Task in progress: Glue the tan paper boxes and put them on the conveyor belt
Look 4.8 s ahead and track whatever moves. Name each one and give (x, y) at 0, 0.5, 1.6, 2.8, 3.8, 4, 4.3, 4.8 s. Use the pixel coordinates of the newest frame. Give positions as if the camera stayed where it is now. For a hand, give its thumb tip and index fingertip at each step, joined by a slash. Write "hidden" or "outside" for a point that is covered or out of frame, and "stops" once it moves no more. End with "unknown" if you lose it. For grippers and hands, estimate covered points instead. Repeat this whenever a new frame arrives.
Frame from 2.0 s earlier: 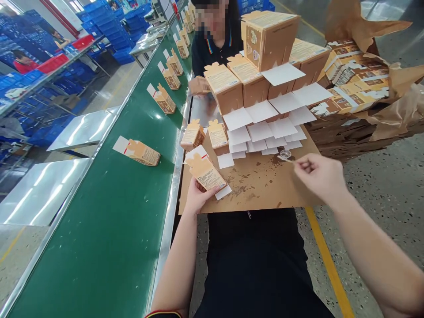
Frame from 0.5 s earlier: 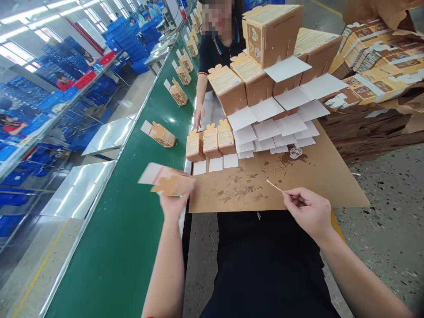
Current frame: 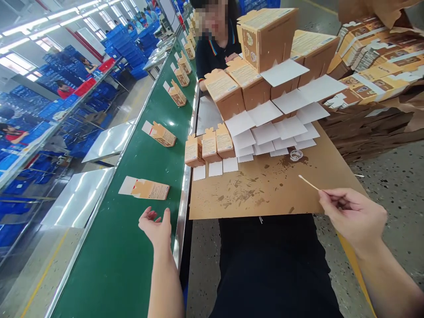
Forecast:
glue swab: (309, 183) (312, 174) (256, 196) (282, 186) (311, 176) (325, 178) (312, 161) (308, 155)
tan paper box: (193, 151) (193, 150) (216, 181) (179, 189) (148, 177) stops
tan paper box: hidden hidden hidden hidden (213, 133) (211, 131) (202, 140) (213, 181)
left hand: (168, 202)/(152, 203) (194, 153)/(190, 154) (230, 190)/(220, 180) (201, 192)/(184, 186) (193, 134)/(193, 141) (210, 133)/(209, 140) (205, 152)/(202, 144) (222, 193)/(212, 182)
right hand: (316, 190)/(317, 194) (319, 180)/(321, 185) (270, 199)/(269, 205) (291, 193)/(290, 198) (320, 185)/(323, 189) (334, 190)/(334, 193) (320, 169)/(321, 172) (313, 163)/(314, 165)

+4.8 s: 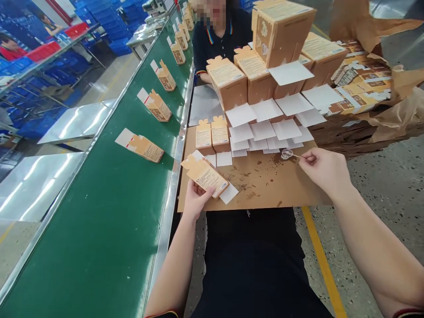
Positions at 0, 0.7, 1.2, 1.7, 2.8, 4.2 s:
glue swab: (296, 155) (238, 205) (258, 195) (261, 195) (295, 161) (247, 197)
tan paper box: (206, 175) (208, 175) (222, 186) (162, 181) (170, 107) (170, 107)
tan paper box: (204, 137) (204, 137) (204, 137) (204, 137) (200, 142) (216, 182)
left hand: (214, 187)/(203, 176) (217, 187)/(203, 178) (229, 200)/(208, 187) (180, 187)/(149, 186) (194, 143)/(196, 143) (226, 197)/(204, 182)
right hand: (300, 163)/(301, 165) (246, 208)/(246, 217) (266, 200)/(265, 207) (267, 200)/(268, 208) (301, 169)/(300, 172) (257, 202)/(256, 209)

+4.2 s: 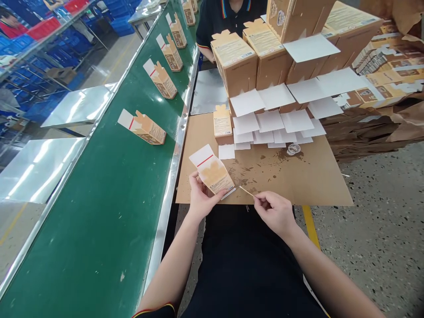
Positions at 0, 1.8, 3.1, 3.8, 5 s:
glue swab: (247, 192) (301, 161) (241, 192) (267, 189) (286, 192)
tan paper box: (215, 175) (162, 83) stops
tan paper box: (223, 124) (211, 129) (220, 167) (191, 175) (165, 112)
left hand: (225, 190)/(204, 174) (205, 137)/(203, 135) (225, 182)/(210, 165) (200, 184)/(178, 175) (219, 113)/(212, 116)
right hand: (257, 198)/(255, 205) (305, 167)/(304, 173) (250, 197)/(249, 205) (275, 195)/(274, 203) (295, 200)/(291, 206)

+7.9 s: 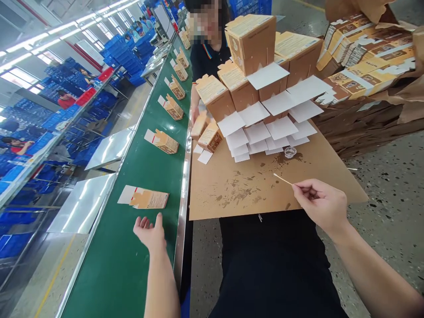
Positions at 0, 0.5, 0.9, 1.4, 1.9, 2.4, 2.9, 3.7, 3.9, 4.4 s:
glue swab: (284, 180) (291, 180) (317, 183) (306, 162) (300, 151) (243, 204) (263, 189) (271, 183) (286, 180) (297, 173)
tan paper box: (199, 125) (197, 129) (202, 137) (194, 152) (199, 181) (209, 179) (221, 187) (150, 194) (150, 185) (150, 185)
left hand: (164, 208)/(146, 212) (195, 140)/(187, 132) (210, 146)/(204, 141) (194, 157)/(194, 154) (214, 189)/(207, 177) (224, 190)/(214, 180) (236, 198)/(218, 187) (166, 194)/(147, 196) (172, 204)/(157, 204) (194, 141)/(192, 143)
right hand: (289, 185)/(290, 191) (302, 186)/(302, 191) (328, 192)/(326, 196) (313, 168)/(316, 174) (309, 154)/(310, 157) (251, 209)/(252, 217) (271, 195)/(271, 201) (278, 189)/(280, 195) (297, 188)/(297, 192) (304, 180)/(307, 186)

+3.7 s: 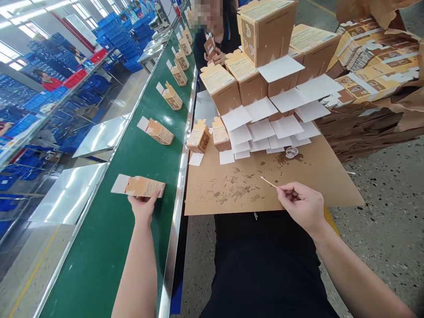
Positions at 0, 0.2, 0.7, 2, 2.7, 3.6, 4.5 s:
glue swab: (270, 183) (286, 180) (297, 174) (298, 153) (263, 185) (268, 189) (301, 177)
tan paper box: (144, 187) (169, 97) stops
tan paper box: (198, 138) (198, 138) (198, 137) (214, 181) (215, 177) (230, 185) (139, 173)
left hand: (161, 188)/(140, 189) (167, 198)/(150, 198) (193, 134)/(191, 137) (225, 187)/(214, 177) (223, 183)/(212, 175) (240, 198)/(221, 183) (169, 182)/(163, 178)
right hand: (277, 188)/(278, 195) (296, 189)/(295, 193) (304, 181)/(306, 187) (307, 155)/(306, 159) (275, 190)/(274, 196) (277, 195)/(275, 202) (309, 185)/(309, 188)

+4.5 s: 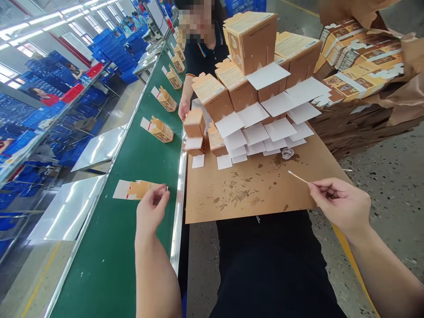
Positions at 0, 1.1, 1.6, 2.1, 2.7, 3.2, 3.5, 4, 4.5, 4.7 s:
glue swab: (299, 178) (300, 176) (299, 172) (320, 171) (302, 156) (282, 170) (249, 205) (270, 198) (292, 190) (281, 186)
tan paper box: (142, 190) (142, 190) (129, 175) (130, 162) (225, 199) (227, 183) (229, 183) (236, 189) (154, 210) (133, 209)
tan paper box: (194, 123) (182, 161) (199, 178) stops
left hand: (168, 192)/(163, 187) (179, 167)/(176, 169) (158, 171)/(153, 172) (147, 157)/(124, 162) (229, 210)/(216, 195) (235, 193)/(219, 180) (234, 192)/(219, 179) (242, 200)/(222, 188) (174, 204)/(137, 201) (158, 203)/(128, 208)
right hand: (307, 185)/(308, 189) (310, 185)/(312, 186) (306, 180)/(311, 181) (329, 179)/(334, 181) (303, 158)/(303, 161) (291, 178)/(290, 183) (258, 209)/(258, 218) (280, 205)/(279, 212) (301, 197)/(301, 202) (289, 192)/(291, 196)

